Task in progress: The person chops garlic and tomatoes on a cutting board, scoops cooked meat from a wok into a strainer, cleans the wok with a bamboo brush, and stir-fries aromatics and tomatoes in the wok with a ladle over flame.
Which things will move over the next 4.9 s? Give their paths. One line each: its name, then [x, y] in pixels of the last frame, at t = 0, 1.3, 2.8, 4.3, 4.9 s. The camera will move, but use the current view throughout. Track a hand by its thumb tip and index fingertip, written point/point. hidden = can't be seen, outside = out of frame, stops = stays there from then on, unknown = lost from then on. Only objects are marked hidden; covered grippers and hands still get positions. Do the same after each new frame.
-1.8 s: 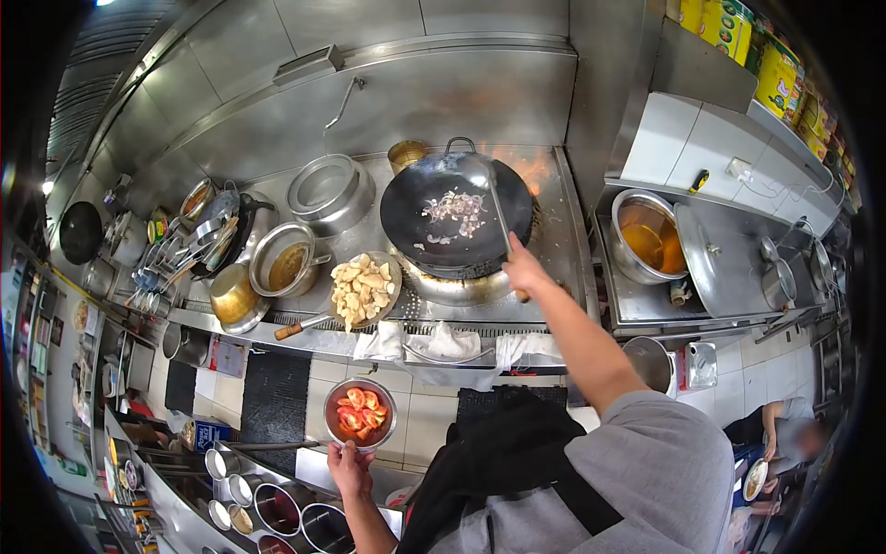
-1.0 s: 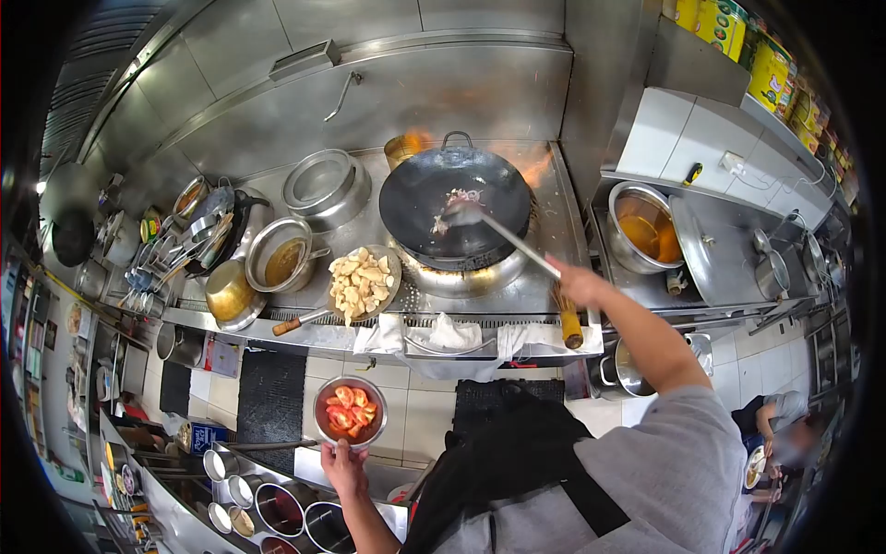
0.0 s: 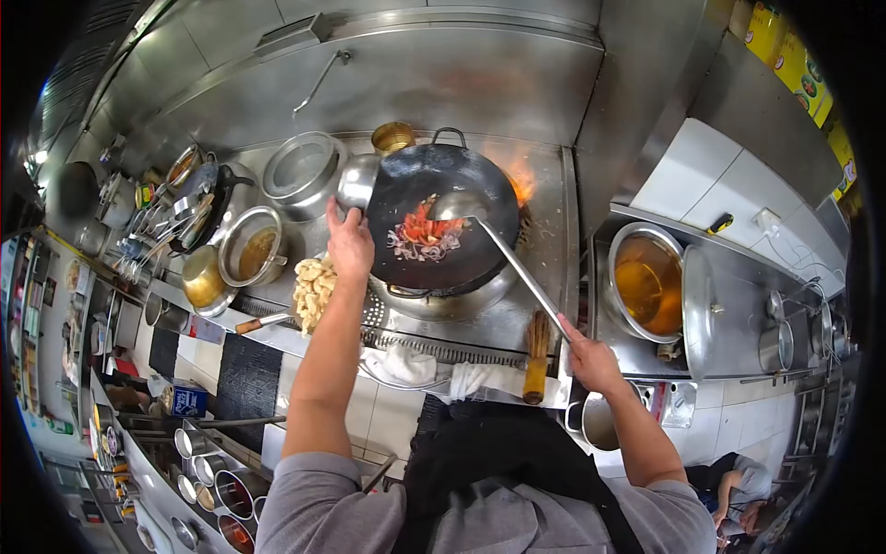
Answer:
long-handled steel ladle: [514, 260] hidden [492, 339] [492, 322] [449, 334]
tomato wedges: [425, 226] hidden hidden [412, 255] [391, 255]
left hand: [362, 226]/[362, 222] outside [356, 475]/[355, 457] [372, 474]/[377, 461] [364, 481]/[364, 465]
right hand: [573, 354]/[563, 312] [484, 348]/[478, 307] [533, 417]/[536, 374] [516, 403]/[528, 383] [491, 414]/[495, 369]

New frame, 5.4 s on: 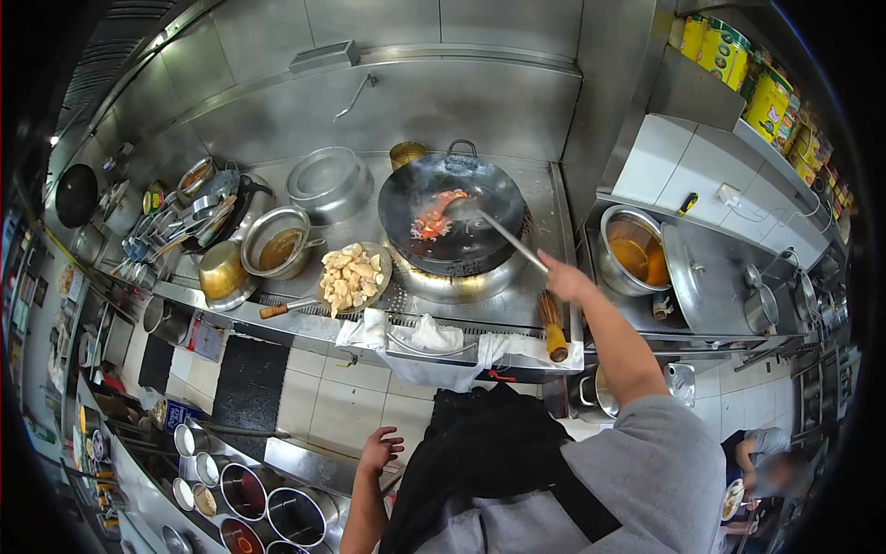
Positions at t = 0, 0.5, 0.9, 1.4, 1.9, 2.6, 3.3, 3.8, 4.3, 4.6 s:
long-handled steel ladle: [509, 238] [464, 242] [505, 231] [491, 267] [463, 248] [525, 228] [499, 241] [465, 267] [450, 238] [479, 251]
tomato wedges: [436, 216] [429, 228] [450, 222] [431, 231] [441, 231] [449, 212] [434, 226] [433, 230] stops
chopped onion and garlic: [429, 227] [431, 230] [448, 226] hidden hidden [443, 222] hidden hidden hidden hidden
folded white cloth: [364, 330] [364, 330] [364, 330] [364, 330] [364, 330] [364, 330] [360, 324] [243, 363] [308, 392] [298, 393]
left hand: [391, 447]/[395, 429] [369, 449]/[372, 427] [370, 441]/[372, 419] [364, 452]/[368, 430] [368, 444]/[369, 425] [371, 347]/[365, 335] [372, 331]/[355, 313] [235, 365]/[242, 347] [298, 385]/[315, 384] [283, 387]/[302, 387]
right hand: [549, 279]/[538, 247] [487, 303]/[487, 264] [505, 284]/[512, 249] [518, 318]/[512, 280] [505, 290]/[487, 257] [551, 280]/[547, 245] [506, 284]/[510, 249] [496, 325]/[491, 284] [468, 287]/[470, 251] [484, 289]/[491, 256]

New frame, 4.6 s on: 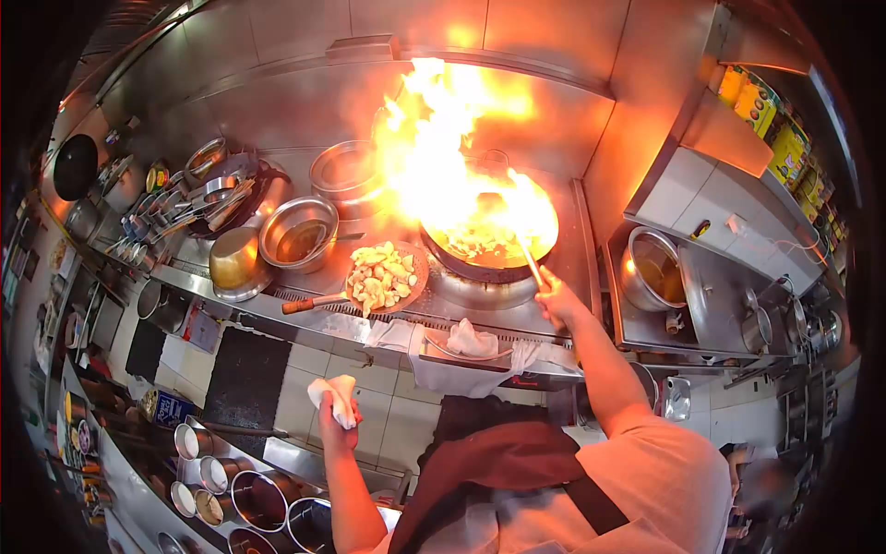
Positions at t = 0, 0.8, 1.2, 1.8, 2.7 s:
long-handled steel ladle: [530, 260] [532, 276] [560, 254] [512, 267] [540, 257]
folded white cloth: [335, 397] [369, 387] [380, 377] [373, 394] [456, 299]
left hand: [322, 392]/[341, 391] [364, 375]/[380, 379] [372, 369]/[388, 371] [364, 382]/[381, 385] [451, 283]/[468, 292]
right hand: [535, 297]/[540, 266] [588, 350]/[580, 309] [570, 305]/[571, 273] [532, 317]/[533, 282] [559, 322]/[562, 287]

